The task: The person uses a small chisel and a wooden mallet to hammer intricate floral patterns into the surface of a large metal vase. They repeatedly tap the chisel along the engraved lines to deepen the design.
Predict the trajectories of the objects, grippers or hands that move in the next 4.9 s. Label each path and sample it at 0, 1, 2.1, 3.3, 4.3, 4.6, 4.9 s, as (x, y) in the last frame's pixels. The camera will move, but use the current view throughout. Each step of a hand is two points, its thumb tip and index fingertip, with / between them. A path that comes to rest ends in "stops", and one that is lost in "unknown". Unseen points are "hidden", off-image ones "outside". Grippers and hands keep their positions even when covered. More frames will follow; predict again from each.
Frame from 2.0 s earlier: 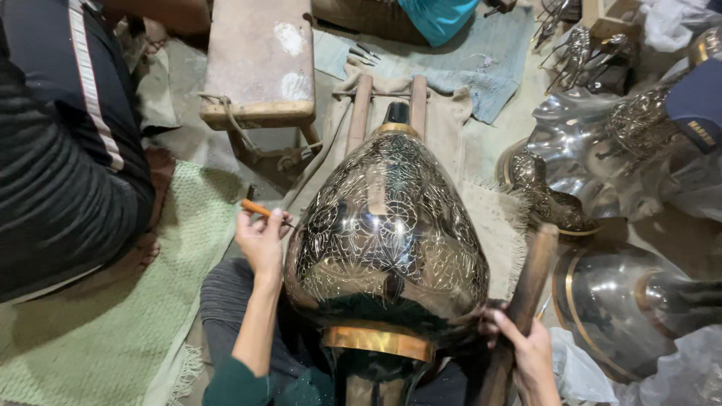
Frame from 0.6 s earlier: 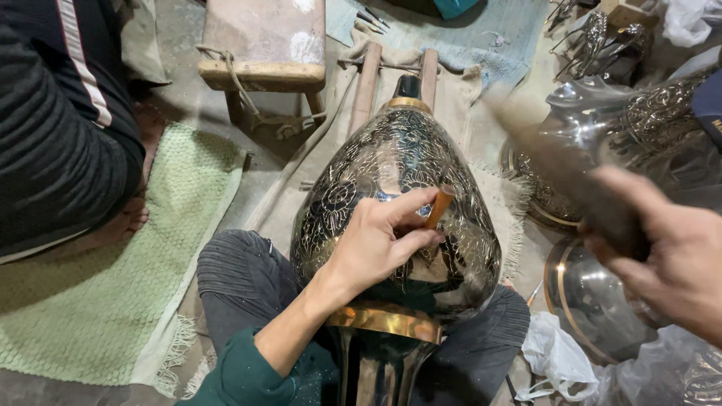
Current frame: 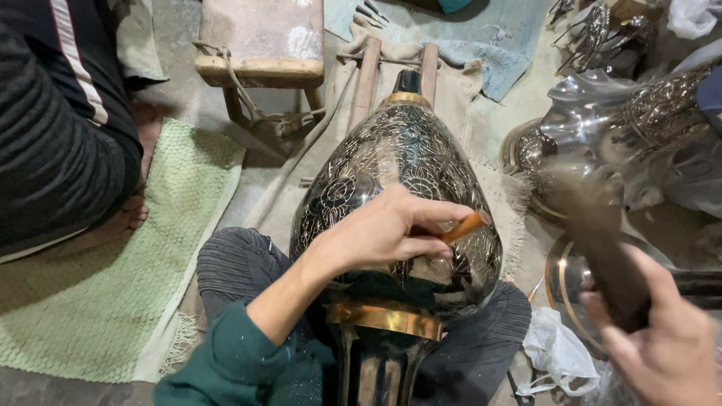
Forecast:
small orange-handled chisel: (461, 230) (477, 252) (420, 207) (435, 211) (403, 227) (408, 218) (429, 213)
flat wooden mallet stick: (600, 248) (606, 296) (532, 202) (583, 173) (493, 203) (521, 200) (545, 176)
left hand: (448, 257)/(475, 215) (458, 274)/(500, 242) (429, 224)/(421, 179) (433, 233)/(436, 192) (422, 233)/(406, 221) (425, 231)/(413, 202) (429, 234)/(430, 193)
right hand: (594, 302)/(623, 241) (572, 318)/(624, 284) (593, 238)/(573, 176) (607, 265)/(581, 194) (593, 216)/(548, 160) (572, 245)/(562, 175) (634, 238)/(594, 158)

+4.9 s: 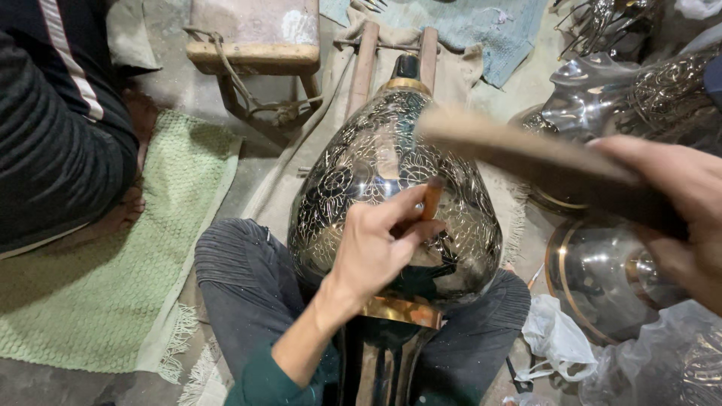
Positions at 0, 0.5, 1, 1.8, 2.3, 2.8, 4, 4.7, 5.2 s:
small orange-handled chisel: (430, 205) (477, 225) (483, 226) (437, 197) (438, 203) (444, 210) (437, 204) (439, 213) (451, 224)
flat wooden mallet stick: (547, 167) (584, 272) (565, 289) (527, 255) (546, 197) (548, 237) (536, 252) (557, 215) (568, 239)
left hand: (430, 226)/(431, 185) (466, 252)/(490, 220) (470, 251)/(503, 222) (441, 224)/(444, 173) (441, 227)/(439, 179) (434, 232)/(455, 189) (438, 232)/(449, 183) (437, 234)/(445, 190) (441, 245)/(466, 211)
right hand: (636, 228)/(597, 148) (571, 315)/(595, 273) (547, 328)/(580, 283) (565, 316)/(560, 249) (614, 239)/(596, 182) (589, 292)/(584, 225) (595, 310)/(581, 246) (610, 277)/(597, 196) (605, 294)/(605, 234)

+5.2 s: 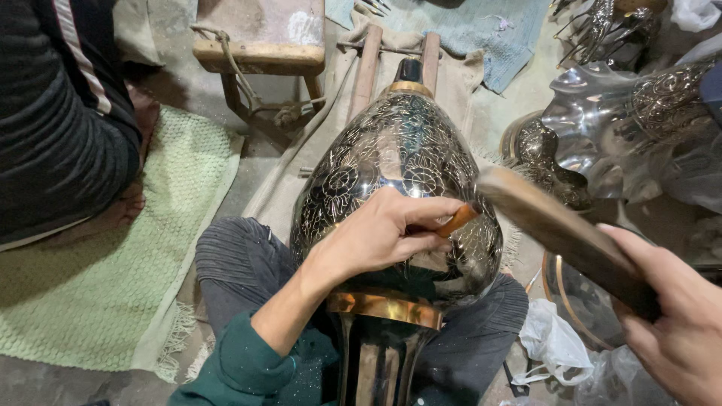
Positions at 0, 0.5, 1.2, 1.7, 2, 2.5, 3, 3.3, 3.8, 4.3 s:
small orange-handled chisel: (453, 223) (471, 257) (482, 260) (459, 226) (428, 215) (429, 204) (431, 207) (433, 208) (427, 215) (396, 236)
flat wooden mallet stick: (567, 239) (589, 312) (593, 315) (565, 252) (546, 206) (533, 216) (558, 212) (584, 196) (563, 176) (478, 209)
left hand: (443, 244)/(469, 210) (448, 277)/(490, 250) (456, 280)/(500, 259) (449, 246)/(475, 213) (427, 231)/(431, 192) (434, 228)/(437, 182) (435, 232)/(442, 189) (431, 230)/(439, 188) (429, 235)/(428, 193) (413, 241)/(397, 225)
right hand: (604, 294)/(604, 234) (564, 335)/(603, 310) (564, 328)/(604, 310) (581, 310)/(592, 250) (604, 262)/(586, 184) (601, 276)/(571, 202) (591, 260)/(587, 191) (594, 254)/(597, 175) (615, 244)/(593, 164) (617, 222)/(546, 162)

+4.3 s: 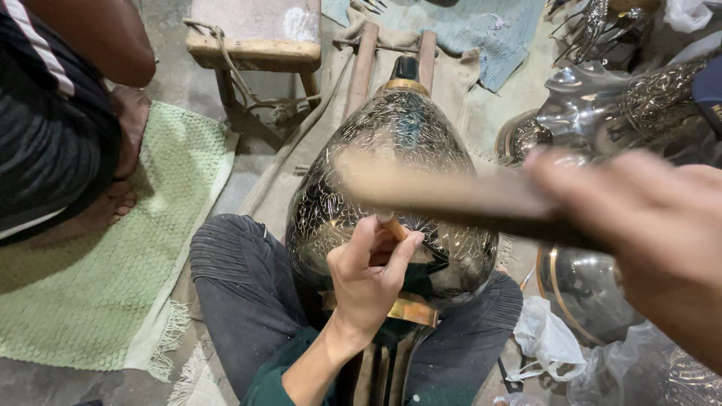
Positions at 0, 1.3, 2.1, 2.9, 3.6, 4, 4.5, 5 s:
small orange-handled chisel: (397, 229) (477, 231) (483, 228) (439, 202) (415, 215) (421, 215) (455, 218) (459, 232)
flat wooden mallet stick: (479, 203) (628, 271) (568, 275) (603, 193) (547, 205) (564, 183) (565, 237) (569, 251)
left hand: (414, 235)/(399, 218) (461, 257)/(483, 233) (468, 251)/(491, 224) (437, 225)/(447, 177) (425, 231)/(421, 191) (428, 233)/(425, 192) (450, 243)/(467, 199) (451, 255)/(470, 220)
right hand: (616, 216)/(548, 155) (595, 314)/(634, 266) (574, 320)/(594, 277) (608, 255)/(619, 186) (611, 260)/(591, 183) (612, 254)/(602, 174) (626, 287)/(608, 216) (614, 297)/(611, 232)

